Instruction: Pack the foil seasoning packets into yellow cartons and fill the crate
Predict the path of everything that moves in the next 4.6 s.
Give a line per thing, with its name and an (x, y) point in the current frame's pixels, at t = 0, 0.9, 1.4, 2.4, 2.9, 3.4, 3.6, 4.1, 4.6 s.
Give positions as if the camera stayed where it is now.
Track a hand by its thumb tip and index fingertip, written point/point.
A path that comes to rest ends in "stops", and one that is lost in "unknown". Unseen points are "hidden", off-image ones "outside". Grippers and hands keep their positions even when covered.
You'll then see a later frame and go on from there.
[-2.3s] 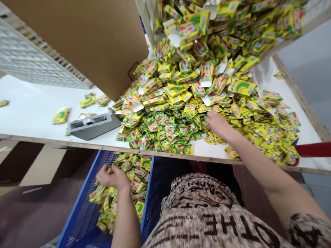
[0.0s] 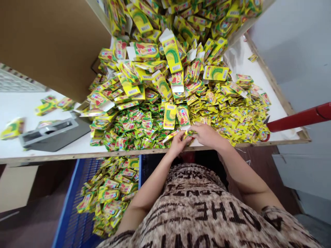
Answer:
yellow carton: (186, 136) (190, 138) (190, 137) (156, 160) hidden hidden hidden hidden hidden
yellow carton: (170, 136) (170, 136) (170, 136) (170, 136) (176, 127) (200, 130) stops
bunch of foil seasoning packets: hidden hidden hidden hidden hidden hidden hidden (205, 150) (231, 144)
left hand: (193, 138)/(191, 134) (190, 139)/(192, 134) (190, 132)/(191, 129) (151, 158)/(151, 152) (169, 143)/(168, 135) (187, 142)/(189, 134) (198, 148)/(198, 141) (206, 155)/(206, 150) (214, 139)/(213, 140)
right hand: (194, 135)/(189, 133) (192, 139)/(192, 136) (191, 132)/(191, 131) (178, 147)/(173, 147) (175, 140)/(170, 136) (204, 134)/(204, 128) (208, 134)/(210, 130) (207, 153)/(205, 154) (235, 144)/(235, 139)

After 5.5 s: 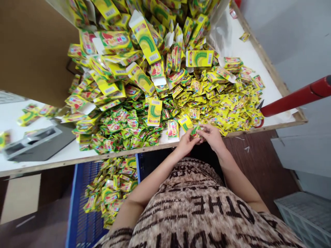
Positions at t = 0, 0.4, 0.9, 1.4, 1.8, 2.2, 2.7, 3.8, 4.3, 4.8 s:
yellow carton: (185, 123) (185, 123) (197, 122) (191, 126) (188, 128) (187, 128) (189, 128) (182, 129) (191, 128) (186, 130)
bunch of foil seasoning packets: (197, 132) (199, 133) (222, 125) (199, 120) (190, 123) hidden hidden hidden hidden hidden
left hand: (201, 137)/(199, 130) (201, 139)/(199, 133) (196, 128)/(198, 122) (195, 129)/(194, 127) (192, 131)/(193, 127) (192, 132)/(192, 127) (193, 132)/(193, 127) (185, 132)/(186, 126) (190, 124)/(191, 120) (187, 125)/(187, 122)
right hand: (197, 131)/(199, 127) (197, 136)/(200, 136) (221, 127)/(221, 126) (196, 122)/(195, 122) (193, 129)/(188, 125) (189, 128)/(187, 127) (187, 133)/(188, 131) (188, 130)/(188, 129) (195, 126)/(190, 123) (190, 125)/(189, 123)

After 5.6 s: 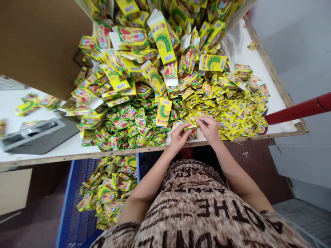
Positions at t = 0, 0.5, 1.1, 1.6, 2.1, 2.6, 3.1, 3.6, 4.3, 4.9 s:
yellow carton: (177, 127) (177, 127) (177, 127) (177, 127) (177, 127) (182, 131) (190, 127) (193, 133) (190, 135) (190, 136)
bunch of foil seasoning packets: hidden (195, 108) (224, 120) (199, 127) (200, 135) (195, 129) (200, 129) (197, 125) (191, 128) hidden
right hand: (195, 120)/(193, 120) (192, 110)/(195, 106) (221, 120)/(222, 119) (199, 128)/(201, 128) (199, 136)/(201, 135) (191, 133)/(192, 132) (195, 133)/(194, 131) (198, 129)/(195, 126) (194, 133)/(193, 132) (194, 133)/(194, 135)

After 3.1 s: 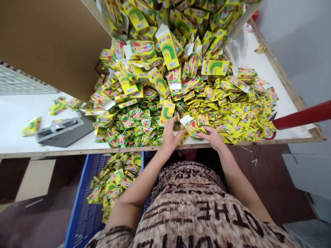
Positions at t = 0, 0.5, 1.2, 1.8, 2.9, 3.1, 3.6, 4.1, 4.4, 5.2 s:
yellow carton: (191, 127) (193, 134) (190, 135) (190, 136) (194, 135) (194, 135) (195, 133) (195, 133) (195, 134) hidden
bunch of foil seasoning packets: (202, 130) (197, 126) (192, 129) hidden hidden hidden hidden hidden hidden hidden
left hand: (186, 130)/(180, 117) (196, 136)/(195, 130) (196, 136)/(194, 137) (192, 136)/(196, 135) (197, 139)/(198, 135) (197, 138)/(198, 134) (193, 132)/(195, 129) (195, 129)/(197, 127) (195, 135)/(196, 130) (121, 184)/(118, 186)
right hand: (196, 134)/(196, 132) (199, 130)/(196, 126) (195, 133)/(194, 133) (194, 133)/(194, 136) (195, 137)/(195, 137) (194, 140)/(194, 137) (198, 133)/(196, 130) (198, 130)/(198, 128) (198, 132)/(196, 131) (199, 123)/(204, 121)

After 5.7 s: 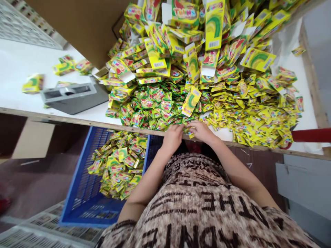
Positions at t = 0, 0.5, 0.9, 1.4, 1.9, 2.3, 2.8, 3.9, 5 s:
yellow carton: (191, 101) (191, 101) (191, 101) (191, 101) (201, 101) (205, 125) (202, 127) (201, 128) (203, 127)
bunch of foil seasoning packets: (187, 129) (219, 126) (197, 125) (206, 127) (224, 126) (216, 122) (206, 123) hidden hidden
left hand: (183, 131)/(187, 126) (197, 127)/(192, 123) (197, 131)/(196, 124) (192, 117)/(194, 112) (203, 111)/(205, 103) (207, 129)/(205, 128) (205, 131)/(204, 128) (203, 129)/(204, 128) (203, 125)/(204, 120)
right hand: (189, 129)/(185, 128) (215, 128)/(217, 124) (195, 125)/(196, 124) (203, 131)/(204, 130) (220, 126)/(221, 124) (213, 125)/(210, 122) (208, 130)/(205, 128) (207, 124)/(204, 126) (208, 125)/(205, 122)

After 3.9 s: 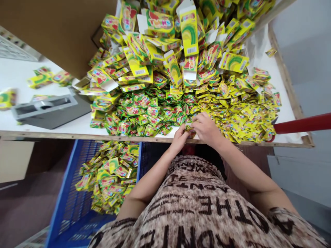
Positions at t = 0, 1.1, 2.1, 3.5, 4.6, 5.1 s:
yellow carton: (189, 130) (191, 129) (175, 130) hidden hidden hidden
yellow carton: (173, 69) (173, 69) (173, 69) (173, 69) (174, 67) (192, 122)
bunch of foil seasoning packets: hidden hidden hidden (187, 128) (193, 133) (202, 115)
left hand: (190, 131)/(192, 130) (190, 127)/(191, 122) (172, 125)/(172, 119) (175, 130)/(182, 129) (178, 74)/(171, 76) (198, 128)/(191, 116)
right hand: (193, 126)/(191, 128) (194, 126)/(191, 124) (203, 117)/(205, 111) (190, 126)/(186, 126) (194, 137)/(192, 135) (202, 116)/(202, 112)

